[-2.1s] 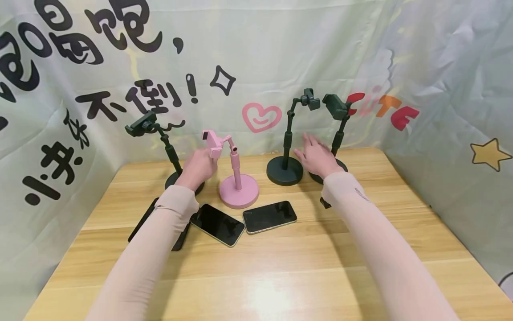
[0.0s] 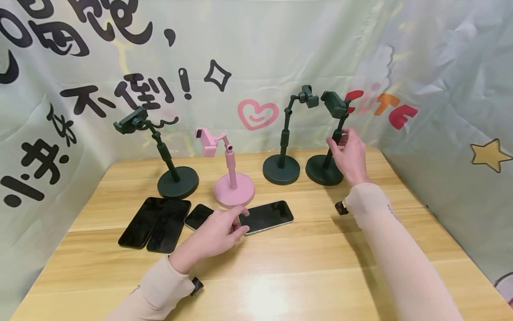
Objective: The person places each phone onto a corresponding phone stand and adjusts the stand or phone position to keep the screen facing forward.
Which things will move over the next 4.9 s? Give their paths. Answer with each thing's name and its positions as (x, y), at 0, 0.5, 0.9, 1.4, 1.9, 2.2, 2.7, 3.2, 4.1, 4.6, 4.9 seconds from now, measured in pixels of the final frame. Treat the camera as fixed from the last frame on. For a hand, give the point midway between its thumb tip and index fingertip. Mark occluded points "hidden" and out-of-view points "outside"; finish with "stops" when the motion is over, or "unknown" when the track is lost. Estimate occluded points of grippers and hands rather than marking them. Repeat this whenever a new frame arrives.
dark green phone stand: (336, 138) (335, 138) (336, 139) (336, 144) (333, 147) (332, 150) (329, 154) (324, 158) (322, 166) (324, 173) (328, 179)
left hand: (252, 224) (250, 222) (249, 221) (253, 223) (256, 222) (263, 219) (272, 215) (284, 213) (298, 206) (303, 209) (307, 211)
right hand: (339, 134) (338, 135) (339, 137) (339, 142) (337, 146) (334, 150) (332, 155) (325, 161) (322, 169) (325, 176) (328, 181)

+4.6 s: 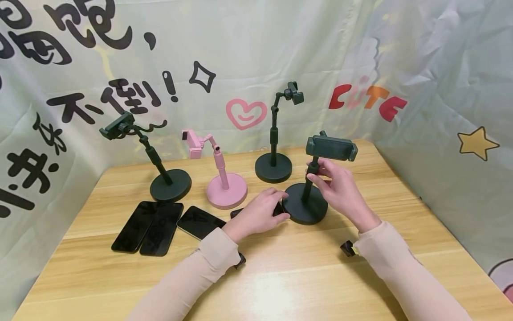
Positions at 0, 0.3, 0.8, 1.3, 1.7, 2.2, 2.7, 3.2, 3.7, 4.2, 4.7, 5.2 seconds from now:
dark green phone stand: (313, 169) (316, 175) (319, 181) (320, 187) (318, 193) (313, 203) (305, 212) (297, 225) (289, 235) (282, 227) (281, 217) (281, 211)
left hand: (293, 206) (298, 209) (300, 213) (299, 220) (299, 227) (296, 234) (289, 241) (282, 249) (273, 258) (268, 250) (267, 242) (266, 239)
right hand: (313, 173) (316, 178) (319, 183) (320, 190) (318, 196) (314, 204) (307, 212) (298, 223) (288, 231) (282, 222) (281, 213) (281, 209)

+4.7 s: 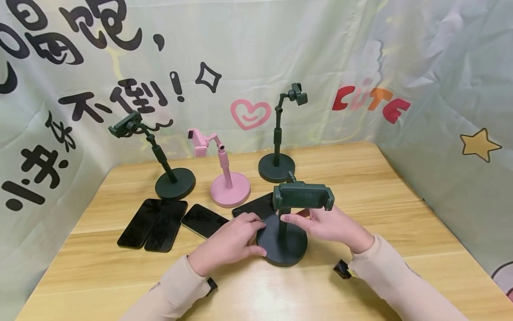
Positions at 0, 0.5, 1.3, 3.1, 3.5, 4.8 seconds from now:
black smartphone with silver edge: (256, 208) (256, 208) (256, 208) (256, 205) (256, 206) (266, 202)
left hand: (270, 240) (269, 237) (270, 236) (239, 231) (241, 230) (251, 228)
right hand: (283, 211) (284, 207) (283, 207) (266, 194) (262, 198) (274, 197)

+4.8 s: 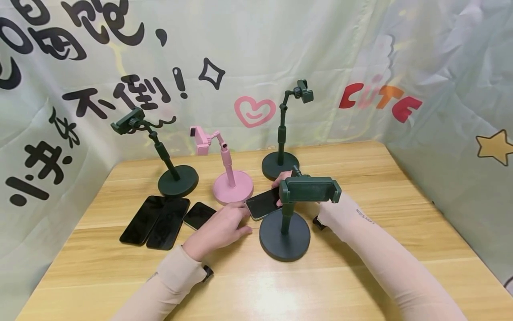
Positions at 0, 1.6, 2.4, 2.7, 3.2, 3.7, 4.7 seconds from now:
black smartphone with silver edge: (269, 202) (291, 201) (298, 198) (301, 197) (306, 192) (308, 184) (326, 153)
left hand: (253, 228) (273, 224) (274, 223) (275, 222) (274, 217) (273, 213) (284, 204)
right hand: (277, 197) (332, 201) unknown

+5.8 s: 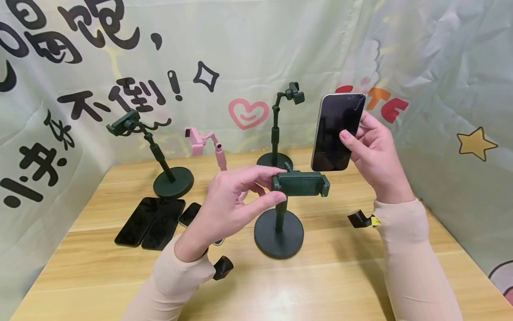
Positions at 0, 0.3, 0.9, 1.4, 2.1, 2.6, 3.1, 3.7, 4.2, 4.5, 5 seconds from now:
black smartphone with silver edge: (337, 133) (342, 130) (361, 124) (370, 121) (380, 117) (372, 122) (372, 124) (353, 124) (331, 131) stops
right hand: (345, 123) (352, 117) (371, 111) (382, 108) (389, 108) (382, 111) (385, 115) (362, 115) (336, 128) (335, 124) (321, 125)

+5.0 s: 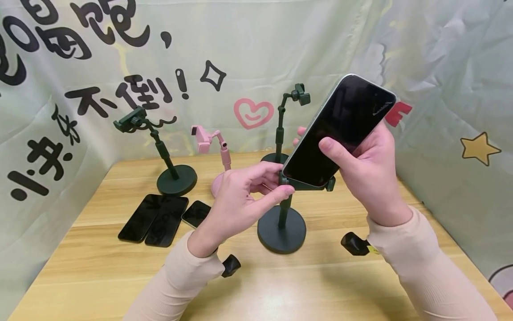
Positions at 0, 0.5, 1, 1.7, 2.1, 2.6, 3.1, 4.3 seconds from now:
black smartphone with silver edge: (339, 130) (337, 133) (334, 137) (324, 145) (323, 144) (322, 144) (323, 147) (316, 172)
right hand: (331, 125) (335, 120) (328, 127) (317, 140) (344, 108) (340, 108) (341, 114) (330, 145)

